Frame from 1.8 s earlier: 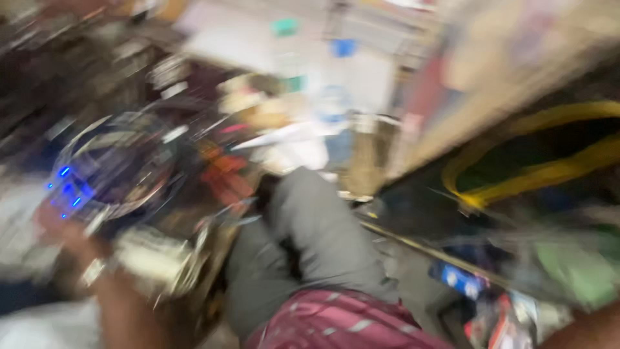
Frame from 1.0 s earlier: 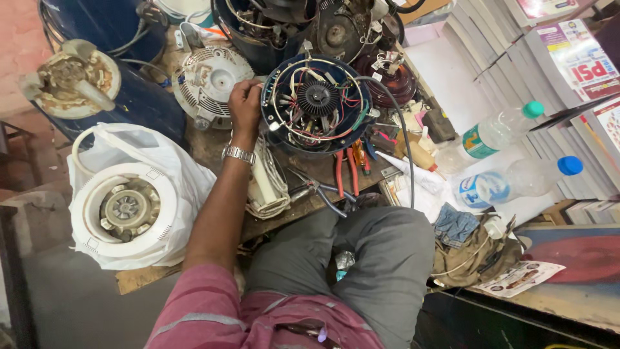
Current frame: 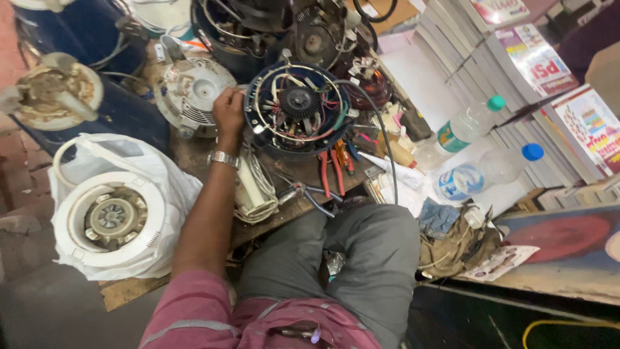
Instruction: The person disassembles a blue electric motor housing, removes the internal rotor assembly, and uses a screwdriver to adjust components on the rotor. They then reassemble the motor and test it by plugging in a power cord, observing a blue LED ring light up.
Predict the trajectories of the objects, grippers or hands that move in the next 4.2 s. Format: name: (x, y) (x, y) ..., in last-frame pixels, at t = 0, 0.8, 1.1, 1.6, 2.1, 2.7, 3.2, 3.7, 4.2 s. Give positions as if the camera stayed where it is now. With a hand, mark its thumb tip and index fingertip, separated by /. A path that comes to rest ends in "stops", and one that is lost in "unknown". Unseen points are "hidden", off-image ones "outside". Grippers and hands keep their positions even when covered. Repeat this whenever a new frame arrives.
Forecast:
blue motor housing: (297, 110) (303, 115) (303, 116) (315, 125) (315, 126) (316, 123) (312, 123) (304, 128) (303, 127)
power cord with white plug: (389, 155) (277, 278) stops
left hand: (242, 87)/(246, 89) (245, 95)/(245, 91) (242, 97)/(254, 96) (274, 76)/(278, 78) (277, 81)/(281, 79) (286, 85)/(284, 84) (271, 102)/(273, 117) (272, 85)/(278, 111) (259, 88)/(261, 104)
right hand: (558, 326)/(593, 311) (356, 168)/(365, 163) (328, 161)/(351, 122) (345, 148)/(343, 133) (348, 146)/(346, 132) (372, 134)/(347, 135) (360, 131)/(341, 134) (344, 157)/(330, 152) (347, 157)/(329, 160)

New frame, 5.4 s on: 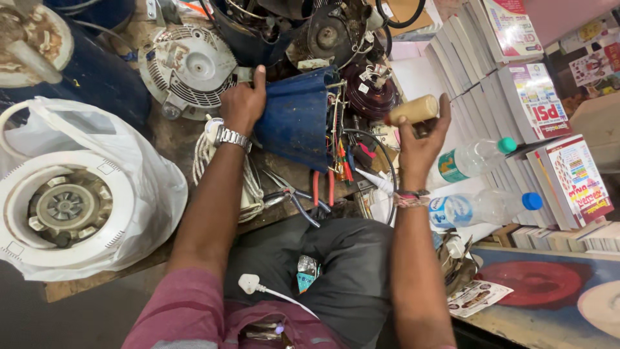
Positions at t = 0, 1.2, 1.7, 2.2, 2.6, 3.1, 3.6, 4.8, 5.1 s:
blue motor housing: (298, 118) (300, 113) (305, 103) (303, 99) (305, 102) (306, 102) (313, 105) stops
small yellowish oil bottle with red nozzle: (414, 111) (380, 104) (381, 108) (378, 105) (379, 106) (380, 107) (383, 112) stops
left hand: (261, 68)/(250, 92) (275, 52)/(249, 70) (292, 33)/(257, 44) (289, 31)/(255, 42) (292, 33)/(256, 44) (293, 33)/(257, 42) (303, 31)/(265, 39) (311, 33)/(271, 40) (312, 33)/(270, 40)
right hand: (400, 120)/(443, 97) (363, 116)/(401, 93) (362, 114)/(397, 98) (360, 111)/(392, 96) (364, 112)/(395, 97) (365, 113)/(397, 99) (369, 117)/(400, 104) (371, 120)/(402, 109) (371, 121)/(401, 109)

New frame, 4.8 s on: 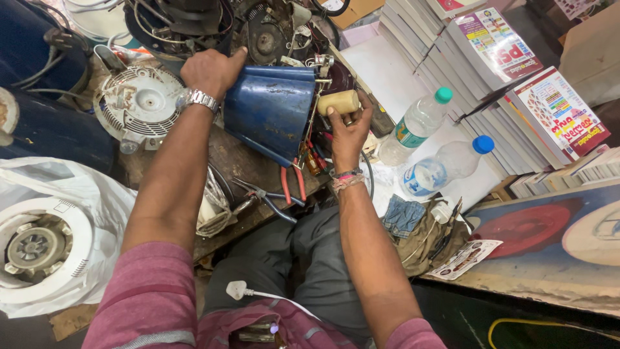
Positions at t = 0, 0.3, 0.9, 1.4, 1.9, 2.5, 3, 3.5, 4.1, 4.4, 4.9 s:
blue motor housing: (271, 111) (272, 112) (270, 112) (274, 115) (286, 117) (267, 127) (271, 138) (264, 131) stops
small yellowish oil bottle with red nozzle: (338, 103) (338, 103) (357, 113) (352, 109) (351, 131) stops
left hand: (248, 45)/(216, 62) (248, 46)/(216, 62) (244, 49)/(215, 66) (244, 51)/(221, 73) (267, 58)/(234, 75) (277, 75)/(254, 68) (281, 97)/(257, 86) (226, 82)/(221, 81) (266, 127)/(247, 91) (261, 130)/(244, 101) (259, 133)/(243, 106)
right hand: (330, 111)/(358, 93) (331, 111)/(358, 93) (364, 113)/(371, 111) (343, 107)/(349, 109) (323, 128)/(325, 118) (303, 145)/(296, 139) (302, 152)/(297, 151) (332, 138)/(330, 133) (317, 142)/(319, 131) (342, 154)/(344, 146) (324, 161)/(332, 160)

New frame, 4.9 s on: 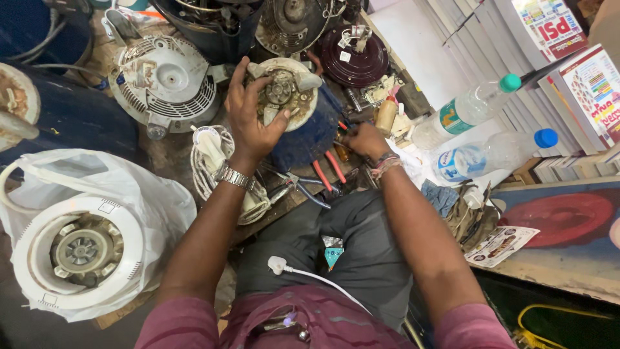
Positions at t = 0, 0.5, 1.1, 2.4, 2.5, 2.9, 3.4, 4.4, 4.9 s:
large screwdriver with orange handle: hidden hidden hidden (288, 30) (285, 30) (278, 27) (253, 23) (258, 24) (251, 9)
left hand: (285, 112)/(269, 82) (283, 111)/(266, 78) (279, 110)/(263, 77) (293, 112)/(278, 73) (294, 113)/(282, 74) (292, 115)/(279, 78) (290, 115)/(272, 79) (290, 98)/(280, 74) (283, 98)/(280, 73)
right hand: (341, 138)/(348, 137) (336, 140)/(346, 150) (333, 139)/(348, 128) outside outside outside outside outside outside

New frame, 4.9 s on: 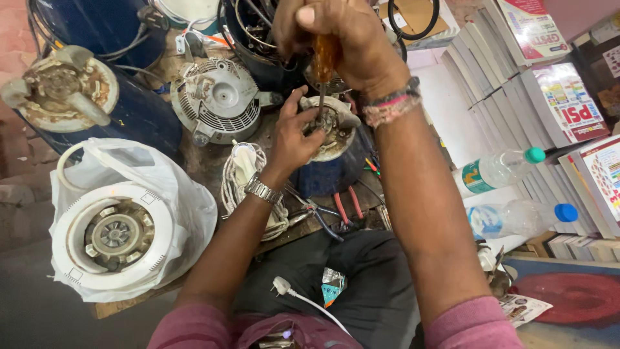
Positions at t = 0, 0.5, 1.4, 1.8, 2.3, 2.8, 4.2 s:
large screwdriver with orange handle: (325, 58) (323, 47) (311, 53) (340, 48) (315, 50) (318, 49) (408, 78)
left hand: (320, 132)/(322, 110) (321, 127)/(318, 109) (333, 103)/(325, 93) (321, 105)/(309, 107) (319, 109)/(318, 92) (319, 114)/(323, 100) (326, 140)/(317, 111)
right hand: (309, 16)/(314, 42) outside/(290, 13) (310, 80)/(321, 49) (315, 89)/(323, 72) (311, 92)/(313, 79) (316, 91)/(313, 69) (364, 95)/(366, 86)

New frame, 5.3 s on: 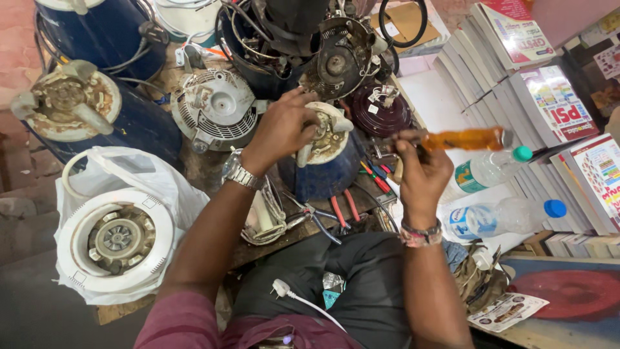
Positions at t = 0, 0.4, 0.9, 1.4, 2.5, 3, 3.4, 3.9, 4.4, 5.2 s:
small yellowish oil bottle with red nozzle: (407, 165) (407, 165) (407, 165) (407, 165) (407, 165) (407, 165) (407, 165) (407, 165) (407, 163) (369, 134)
large screwdriver with orange handle: (453, 141) (430, 179) (451, 195) (452, 268) (460, 261) stops
small round toothed coupler: (319, 124) (316, 124) (316, 125) (313, 128) (315, 124) (318, 130) (352, 107) hidden hidden hidden
left hand: (313, 130)/(316, 124) (312, 126)/(308, 122) (312, 126)/(307, 120) (308, 130)/(302, 125) (293, 113)/(289, 111) (285, 147)/(277, 146) (279, 138)/(275, 136) (279, 125)/(275, 123) (287, 130)/(283, 113) (292, 136)/(297, 123)
right hand: (404, 142)/(404, 136) (396, 178)/(397, 173) (414, 188)/(419, 186) (439, 255)/(427, 247) (324, 138)/(329, 110) (322, 144)/(318, 115) (361, 125)/(365, 98) (378, 202)/(380, 193) (394, 168)/(422, 159) (377, 152)/(408, 126)

